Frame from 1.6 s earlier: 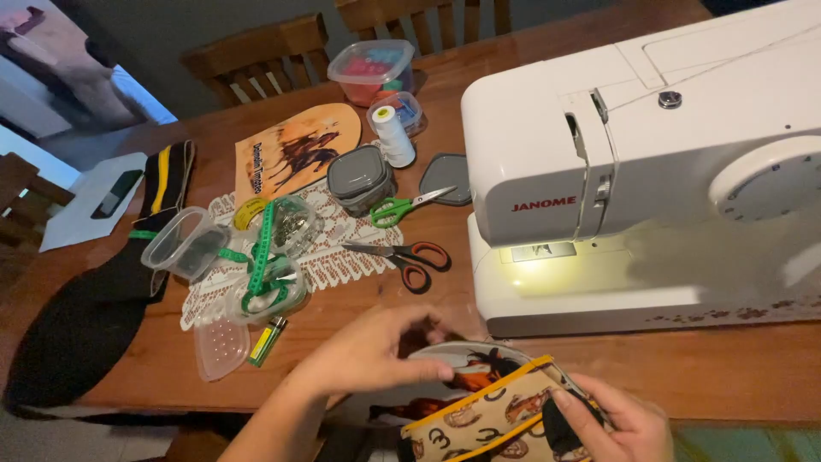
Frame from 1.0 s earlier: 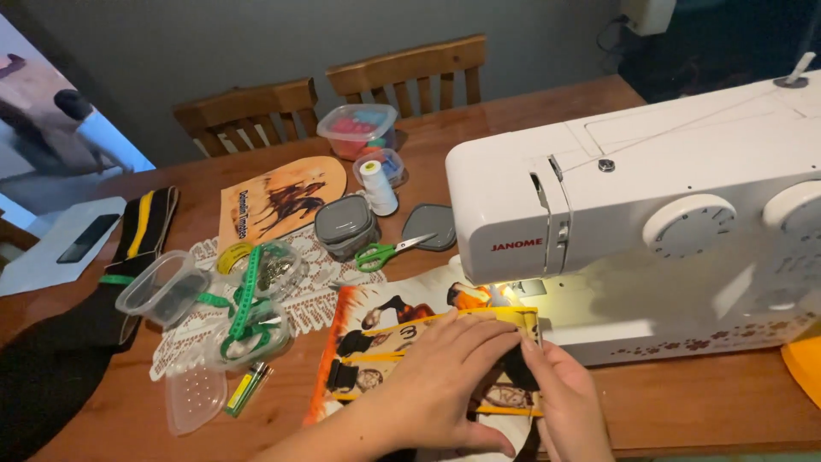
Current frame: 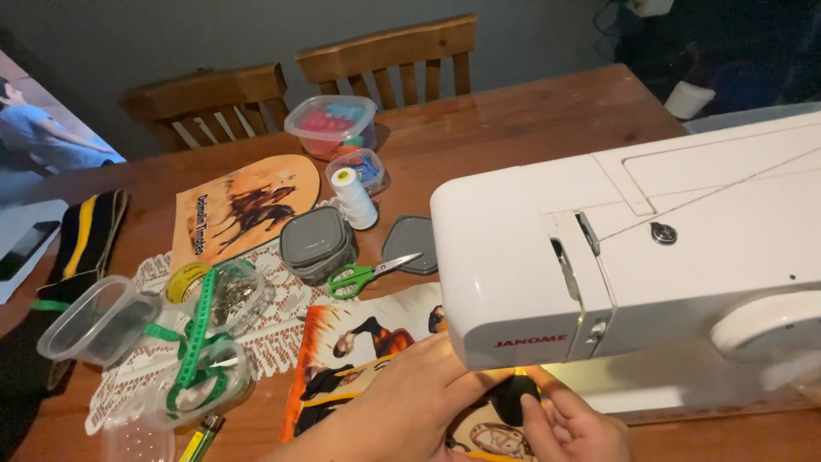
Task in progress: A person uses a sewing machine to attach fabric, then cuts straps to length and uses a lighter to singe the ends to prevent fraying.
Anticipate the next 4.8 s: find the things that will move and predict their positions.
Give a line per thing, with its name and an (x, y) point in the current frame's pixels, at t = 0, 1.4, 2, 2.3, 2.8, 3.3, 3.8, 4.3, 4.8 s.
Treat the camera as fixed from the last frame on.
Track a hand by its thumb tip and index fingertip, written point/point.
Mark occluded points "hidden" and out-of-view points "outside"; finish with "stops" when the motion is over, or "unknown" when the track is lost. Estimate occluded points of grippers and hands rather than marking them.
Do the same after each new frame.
horse-print fabric panel with yellow-edged straps: (404, 382) (406, 376) (408, 378) (404, 378) (405, 375) (406, 372) (409, 369) stops
left hand: (500, 449)/(515, 366) (491, 404)/(527, 393) (500, 406)/(509, 400) (507, 407)/(509, 404) (501, 431)/(512, 409) (518, 436)/(513, 404) (523, 437)/(513, 401) (524, 444)/(518, 387) (526, 436)/(500, 399)
right hand: (527, 403)/(532, 370) (554, 404)/(545, 395) (527, 453)/(534, 394) (554, 422)/(532, 395) (550, 427)/(529, 394) (548, 415)/(536, 387) (556, 418)/(542, 389) (557, 406)/(539, 385) (542, 415)/(531, 381)

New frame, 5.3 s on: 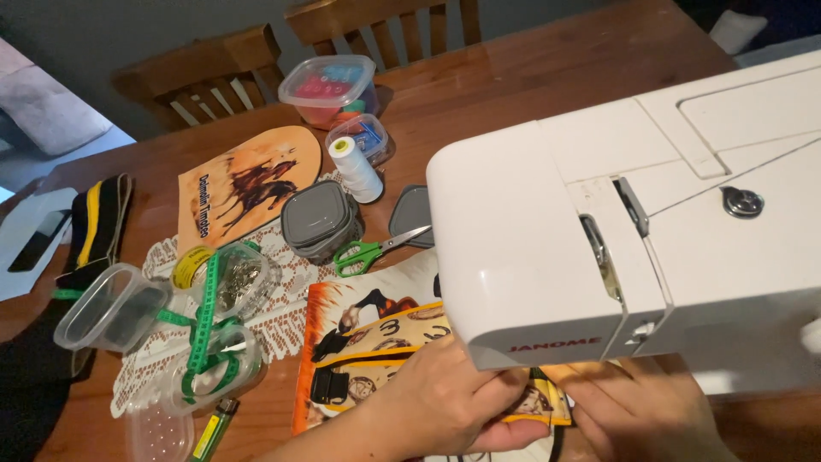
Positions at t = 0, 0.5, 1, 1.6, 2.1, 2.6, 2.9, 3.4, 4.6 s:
horse-print fabric panel with yellow-edged straps: (413, 350) (413, 346) (412, 342) (411, 336) (410, 334) (409, 331) stops
left hand: (543, 427)/(514, 381) (537, 417)/(510, 375) (539, 406)/(506, 381) (532, 398)/(506, 373) (531, 386)/(516, 356) (533, 381)/(518, 355) (531, 372)/(511, 347) (531, 366)/(507, 345) (509, 349)/(506, 335)
right hand: (564, 402)/(560, 375) (575, 383)/(563, 374) (576, 387)/(560, 373) (572, 383)/(565, 370) (589, 373)/(573, 369) (591, 376)/(565, 359) (589, 378)/(569, 362) (582, 380)/(570, 362) (583, 376)/(565, 356)

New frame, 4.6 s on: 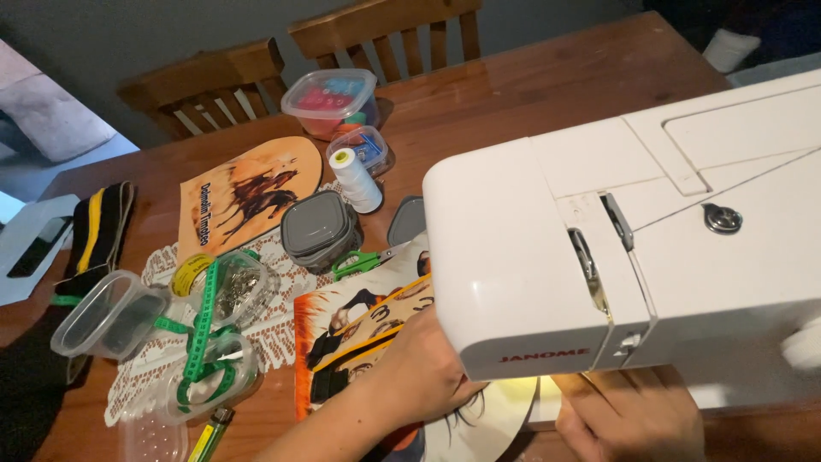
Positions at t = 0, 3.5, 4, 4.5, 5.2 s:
horse-print fabric panel with yellow-edged straps: (404, 336) (437, 431) outside outside outside
red and black scissors: hidden hidden (273, 385) (273, 385) (348, 325)
left hand: (502, 361)/(499, 347) (477, 303)/(471, 290) (446, 329)/(441, 315) outside outside

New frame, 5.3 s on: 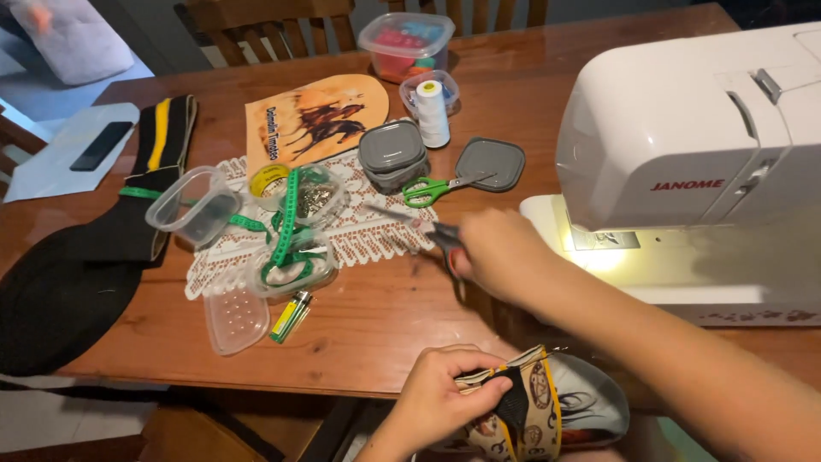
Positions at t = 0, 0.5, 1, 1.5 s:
horse-print fabric panel with yellow-edged straps: (529, 413) (534, 414) (541, 435) (564, 444)
red and black scissors: (436, 234) (683, 414) (640, 391) (639, 347)
left hand: (507, 381)/(509, 372) (514, 391)/(515, 382) (528, 431)/(525, 400) (553, 439)/(546, 386)
right hand: (461, 254)/(480, 253) outside/(763, 461) (657, 457)/(711, 423) (592, 424)/(583, 394)

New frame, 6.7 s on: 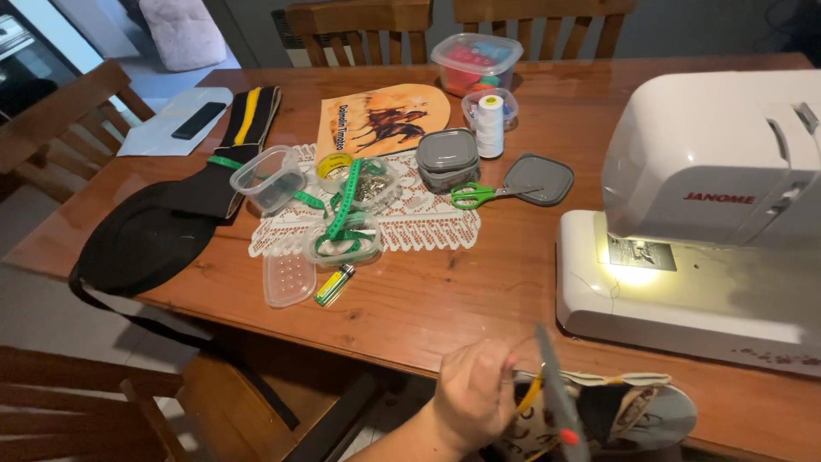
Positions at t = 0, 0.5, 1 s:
horse-print fabric panel with yellow-edged straps: (597, 417) (466, 429) (429, 435)
red and black scissors: hidden (532, 377) (458, 363)
left hand: (510, 365)/(510, 346) (363, 395)/(371, 387) (410, 416)/(399, 414)

